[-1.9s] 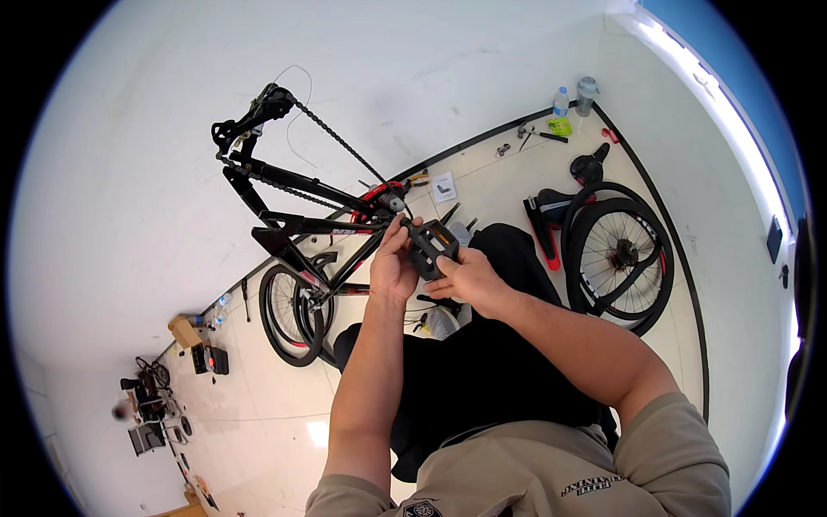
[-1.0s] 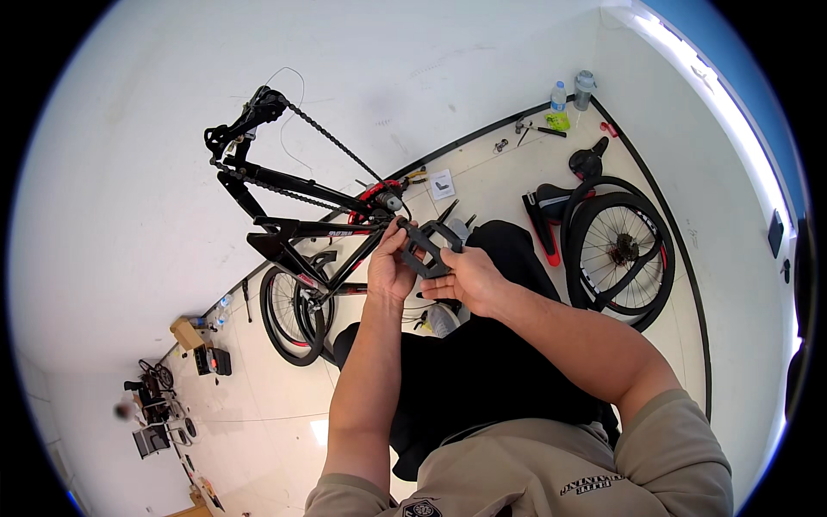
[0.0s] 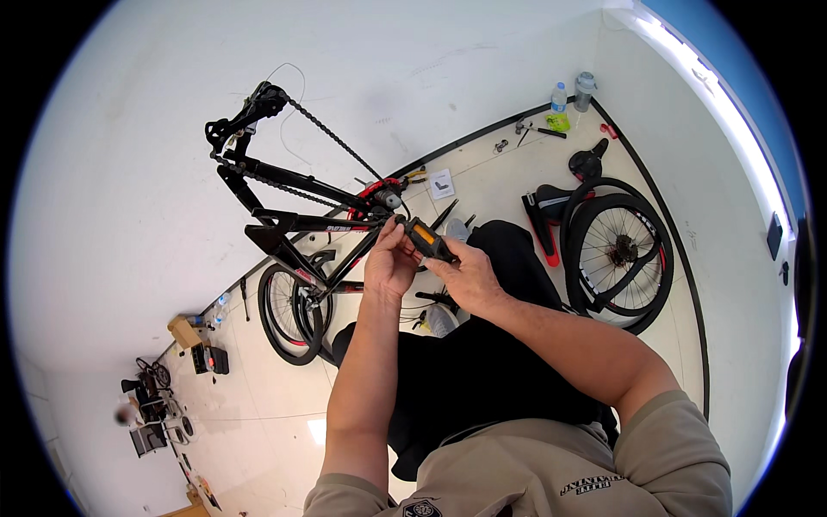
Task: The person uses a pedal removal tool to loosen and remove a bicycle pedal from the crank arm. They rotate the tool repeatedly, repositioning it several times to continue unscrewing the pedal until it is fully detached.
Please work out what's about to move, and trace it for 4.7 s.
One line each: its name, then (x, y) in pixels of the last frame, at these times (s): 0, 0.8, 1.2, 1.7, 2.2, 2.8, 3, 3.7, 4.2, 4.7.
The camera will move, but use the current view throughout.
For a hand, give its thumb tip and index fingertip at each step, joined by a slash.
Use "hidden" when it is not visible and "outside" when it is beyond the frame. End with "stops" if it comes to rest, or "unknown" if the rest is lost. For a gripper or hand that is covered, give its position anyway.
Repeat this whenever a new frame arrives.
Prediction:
right hand: (431, 261)/(434, 250) (441, 244)/(431, 254) (433, 255)/(433, 252) (432, 261)/(434, 252) (440, 246)/(431, 254) (440, 247)/(434, 250) (441, 247)/(434, 252) (441, 248)/(435, 252) (440, 250)/(437, 252) (435, 253)/(435, 251)

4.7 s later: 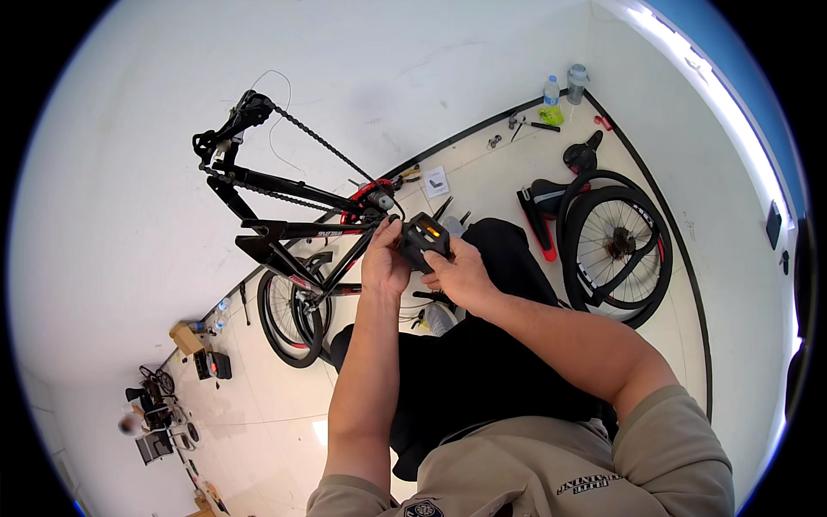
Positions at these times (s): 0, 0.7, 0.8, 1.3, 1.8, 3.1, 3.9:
right hand: (428, 254)/(429, 251) (435, 243)/(427, 250) (436, 244)/(429, 250) (430, 251)/(429, 248) (433, 244)/(422, 252) (438, 241)/(421, 252) (421, 271)/(422, 237)

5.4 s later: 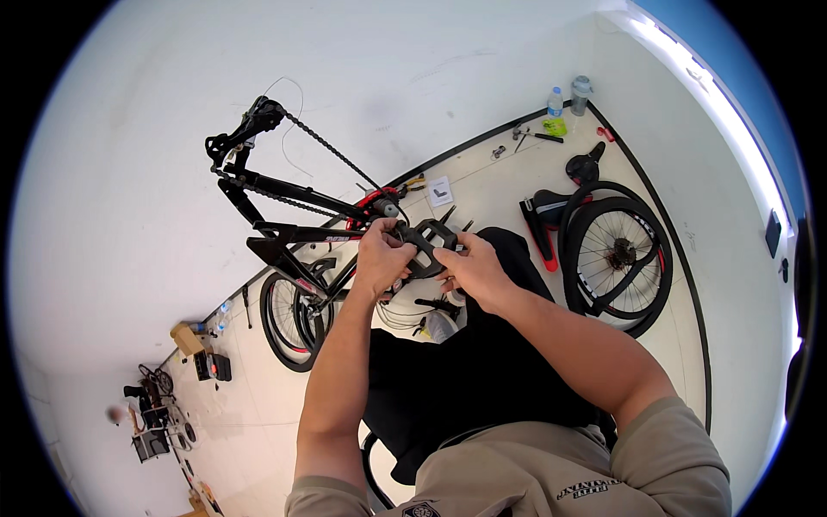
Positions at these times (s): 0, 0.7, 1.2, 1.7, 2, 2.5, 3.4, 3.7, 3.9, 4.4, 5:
left hand: (411, 246)/(398, 227) (392, 244)/(397, 226) (390, 235)/(396, 226) (412, 254)/(397, 228) (409, 253)/(397, 227) (409, 254)/(397, 227) (408, 241)/(399, 226) (411, 251)/(400, 226) (410, 250)/(399, 226) (410, 249)/(394, 226) (404, 253)/(393, 225)
right hand: (436, 252)/(440, 243) (425, 279)/(419, 249) (435, 287)/(422, 271) (439, 284)/(424, 265) (436, 274)/(425, 243) (425, 268)/(424, 266) (427, 287)/(421, 262) (430, 286)/(424, 264) (433, 285)/(426, 259) (431, 260)/(437, 253) (432, 271)/(429, 249)

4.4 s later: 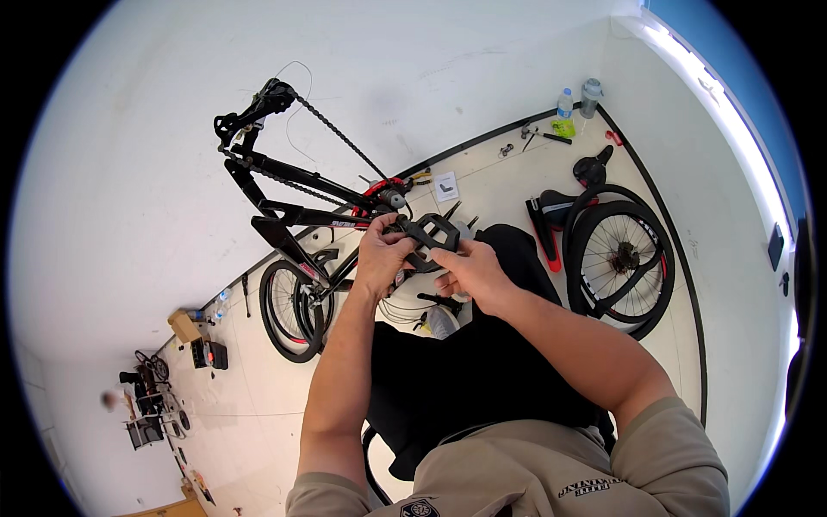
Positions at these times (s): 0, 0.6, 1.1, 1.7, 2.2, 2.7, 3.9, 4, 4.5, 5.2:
black bicycle pedal with orange reflectors: (430, 242) (431, 240) (427, 247) (417, 230) (425, 244) stops
left hand: (415, 241)/(399, 218) (408, 245)/(399, 217) (397, 238)/(401, 215) (499, 343)/(546, 307) (575, 464)/(611, 466) (586, 474)/(610, 480) (410, 218)/(396, 211) (413, 229)/(397, 214) (410, 240)/(396, 218) (410, 243)/(399, 219)
right hand: (436, 253)/(442, 246) (436, 265)/(434, 242) (435, 273)/(428, 242) (439, 271)/(431, 242) (433, 270)/(425, 247) (431, 272)/(423, 247) (437, 276)/(426, 252) (437, 278)/(425, 255) (440, 278)/(427, 258) (435, 250)/(432, 254)

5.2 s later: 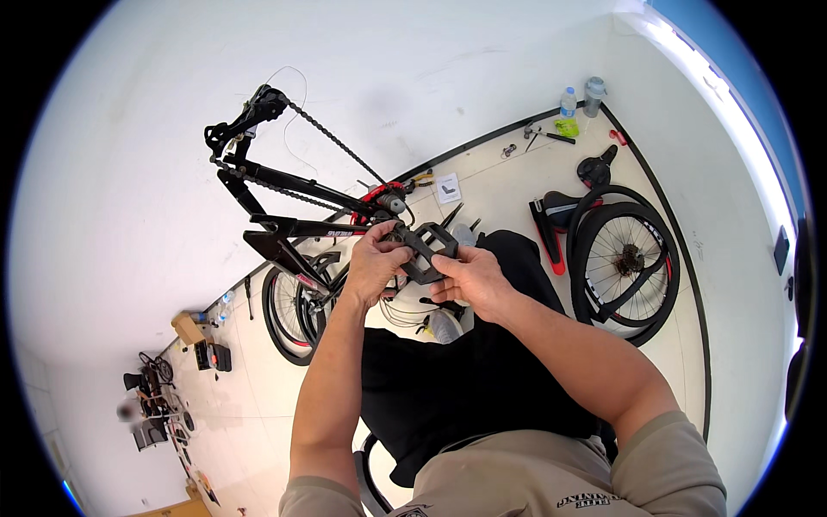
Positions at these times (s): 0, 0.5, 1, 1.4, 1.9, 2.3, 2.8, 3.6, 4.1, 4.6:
left hand: (410, 251)/(399, 226) (397, 241)/(400, 224) (395, 233)/(401, 223) (394, 232)/(400, 224) (416, 249)/(403, 224) (414, 245)/(402, 224) (406, 244)/(400, 224) (399, 233)/(401, 224) (414, 246)/(401, 224) (413, 247)/(402, 223)
right hand: (435, 259)/(433, 263) (433, 268)/(433, 264) (426, 286)/(421, 258) (431, 291)/(422, 266) (442, 288)/(430, 264) (446, 262)/(455, 230) (438, 258)/(434, 254) (433, 289)/(424, 266) (438, 275)/(436, 233) (437, 260)/(434, 256)

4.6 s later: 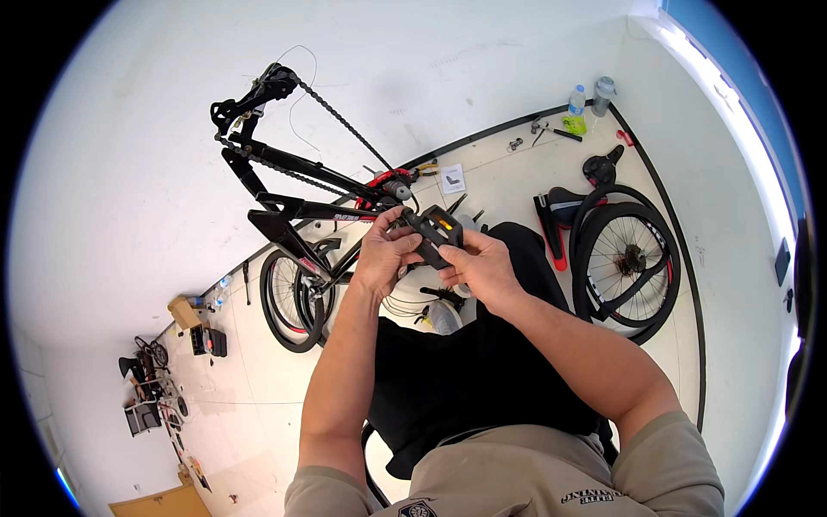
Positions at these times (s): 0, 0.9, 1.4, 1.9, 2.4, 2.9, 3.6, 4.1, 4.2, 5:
left hand: (419, 235)/(408, 210) (418, 229)/(406, 210) (412, 229)/(406, 209) (402, 215)/(409, 208) (419, 229)/(406, 209) (415, 230)/(405, 206) (417, 223)/(406, 208) (415, 229)/(403, 206) (415, 228)/(404, 206) (399, 217)/(405, 206)
right hand: (443, 249)/(440, 245) (443, 265)/(446, 228) (440, 252)/(438, 245) (439, 272)/(431, 243) (448, 269)/(437, 232) (441, 252)/(438, 238) (439, 276)/(428, 247) (442, 258)/(454, 223) (441, 254)/(450, 232) (443, 264)/(437, 229)

